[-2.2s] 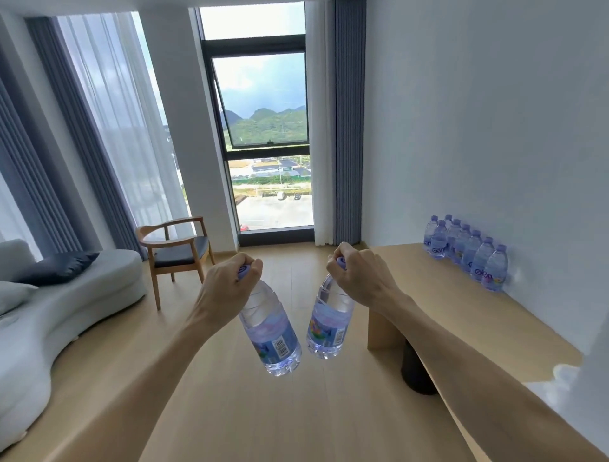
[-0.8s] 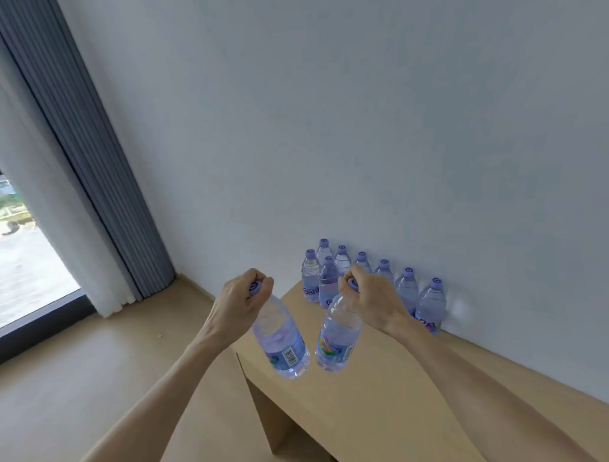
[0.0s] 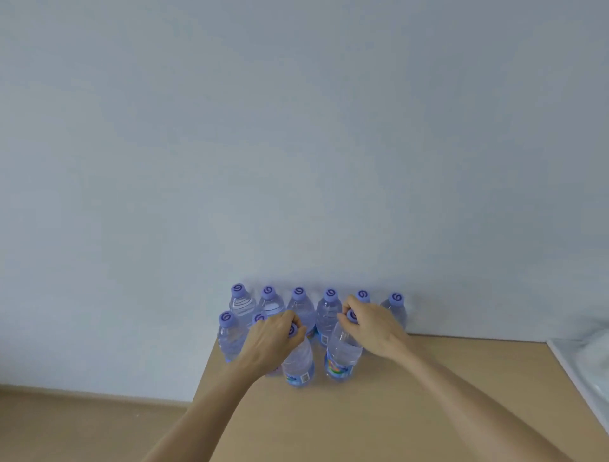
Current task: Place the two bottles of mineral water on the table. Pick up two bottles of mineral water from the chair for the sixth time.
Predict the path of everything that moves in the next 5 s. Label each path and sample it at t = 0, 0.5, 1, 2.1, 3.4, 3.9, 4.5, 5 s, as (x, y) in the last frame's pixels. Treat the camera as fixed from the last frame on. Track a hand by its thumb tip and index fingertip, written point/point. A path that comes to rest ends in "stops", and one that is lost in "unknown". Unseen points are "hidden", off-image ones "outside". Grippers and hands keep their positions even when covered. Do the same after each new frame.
clear water bottle with blue cap: (344, 350) (329, 346) (332, 346) (322, 350) hidden hidden hidden hidden
left hand: (302, 323)/(293, 328) (308, 321)/(299, 318) (299, 331)/(292, 319) (323, 297)/(324, 293) unknown
right hand: (341, 314)/(351, 318) (328, 323)/(338, 323) (330, 360)/(334, 325) (363, 338)/(372, 323) unknown

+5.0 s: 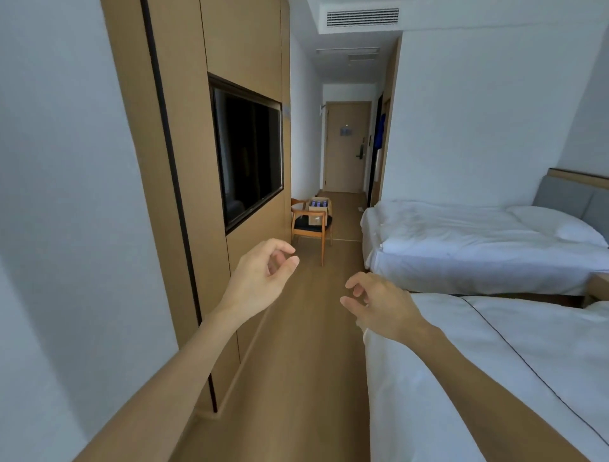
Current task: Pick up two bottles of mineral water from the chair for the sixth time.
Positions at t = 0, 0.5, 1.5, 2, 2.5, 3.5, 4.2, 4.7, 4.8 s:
left hand: (296, 257)/(296, 250) (309, 199)/(309, 195) (324, 174)/(324, 171) (330, 170)/(330, 168) (338, 164)/(338, 162) (331, 165)/(330, 165) (325, 172)/(326, 172) (319, 185)/(319, 185) (318, 188)/(318, 188)
right hand: (341, 297)/(345, 287) (336, 230)/(340, 227) (342, 192)/(344, 190) (344, 184)/(346, 184) (349, 175)/(351, 174) (341, 172)/(342, 172) (333, 177)/(333, 178) (327, 189)/(327, 190) (326, 191)/(326, 192)

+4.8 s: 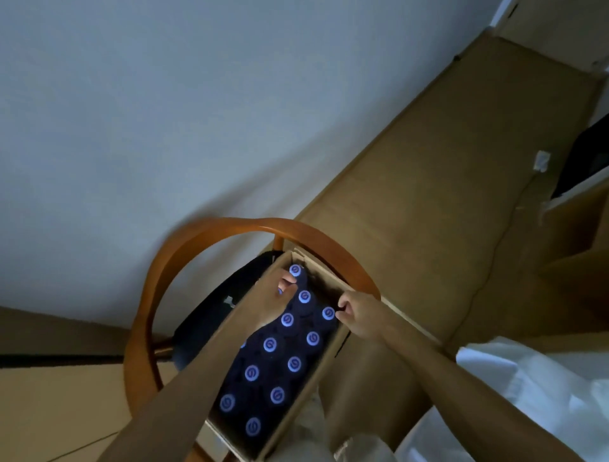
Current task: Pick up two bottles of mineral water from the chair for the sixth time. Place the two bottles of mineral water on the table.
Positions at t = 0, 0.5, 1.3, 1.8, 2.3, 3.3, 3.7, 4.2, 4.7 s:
clear water bottle with blue cap: (304, 302) (305, 302) (304, 293) (286, 307) outside hidden hidden hidden hidden
clear water bottle with blue cap: (326, 318) (326, 320) (331, 304) (340, 303) (193, 411) hidden hidden hidden hidden
left hand: (294, 286)/(297, 284) (296, 292)/(302, 287) (307, 285)/(298, 275) (279, 289)/(268, 286) unknown
right hand: (337, 312)/(341, 306) (324, 316)/(318, 304) (331, 300)/(337, 291) (330, 283)/(336, 274) (109, 361)/(129, 331) unknown

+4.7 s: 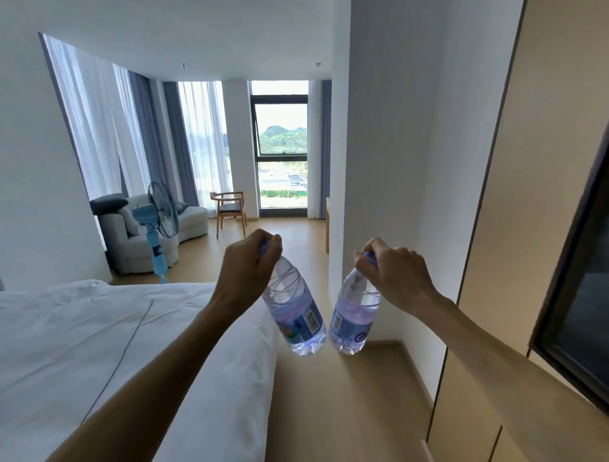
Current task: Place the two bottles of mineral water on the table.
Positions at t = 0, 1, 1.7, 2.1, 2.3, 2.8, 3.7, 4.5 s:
clear water bottle with blue cap: (293, 306) (285, 213) (280, 191) (280, 183) (277, 183) (272, 177) (286, 172) (314, 171)
clear water bottle with blue cap: (355, 309) (311, 213) (300, 191) (294, 187) (292, 186) (285, 179) (296, 175) (323, 174)
left hand: (275, 239)/(274, 246) (277, 185)/(277, 188) (276, 171)/(275, 174) (276, 166)/(276, 169) (274, 166)/(273, 170) (270, 163)/(270, 165) (285, 161)/(284, 163) (314, 162)/(314, 164)
right hand: (357, 252)/(366, 253) (310, 185)/(314, 189) (299, 171)/(302, 174) (294, 170)/(296, 173) (291, 170)/(293, 173) (285, 166)/(287, 167) (297, 164)/(299, 166) (326, 167)/(327, 169)

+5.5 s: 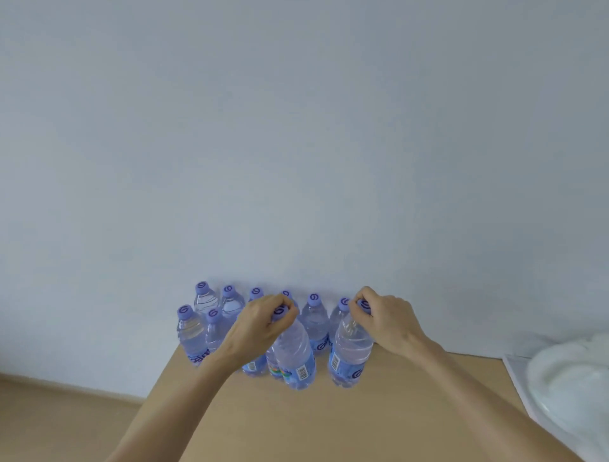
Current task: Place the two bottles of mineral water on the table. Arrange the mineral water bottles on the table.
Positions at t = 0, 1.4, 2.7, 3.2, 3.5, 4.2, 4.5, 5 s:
clear water bottle with blue cap: (351, 348) (333, 351) (321, 347) stops
clear water bottle with blue cap: (286, 298) (286, 298) (286, 298) (286, 298) (286, 298) (286, 298) (280, 310) (281, 310)
left hand: (292, 309)/(286, 320) (314, 328)/(311, 313) (205, 294)/(198, 290) (206, 294)/(200, 288) (206, 294)/(199, 288) (232, 291)/(235, 276) (255, 298)/(265, 283) (256, 299)/(261, 288)
right hand: (353, 301)/(362, 309) (327, 317)/(342, 314) (216, 292)/(234, 287) (218, 293)/(232, 287) (225, 292)/(225, 281) (264, 297)/(268, 282) (278, 299)/(291, 285) (277, 299)/(287, 290)

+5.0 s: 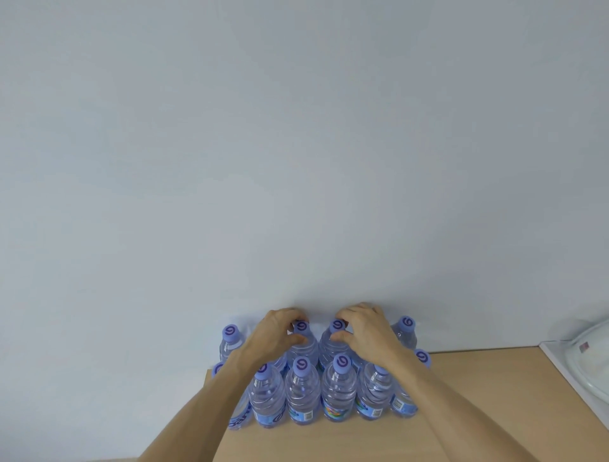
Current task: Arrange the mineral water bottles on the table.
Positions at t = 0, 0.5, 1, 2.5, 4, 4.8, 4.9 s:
left hand: (304, 335)/(305, 320) (311, 337)/(310, 315) (373, 335)/(365, 315) (376, 329)/(370, 316) (268, 324)/(273, 319) (228, 379)/(223, 372) (224, 382)/(228, 370)
right hand: (330, 331)/(336, 317) (339, 335)/(340, 308) (399, 332)/(398, 308) (397, 333)/(409, 320) (331, 326)/(332, 322) (258, 383)/(251, 365) (256, 384)/(251, 365)

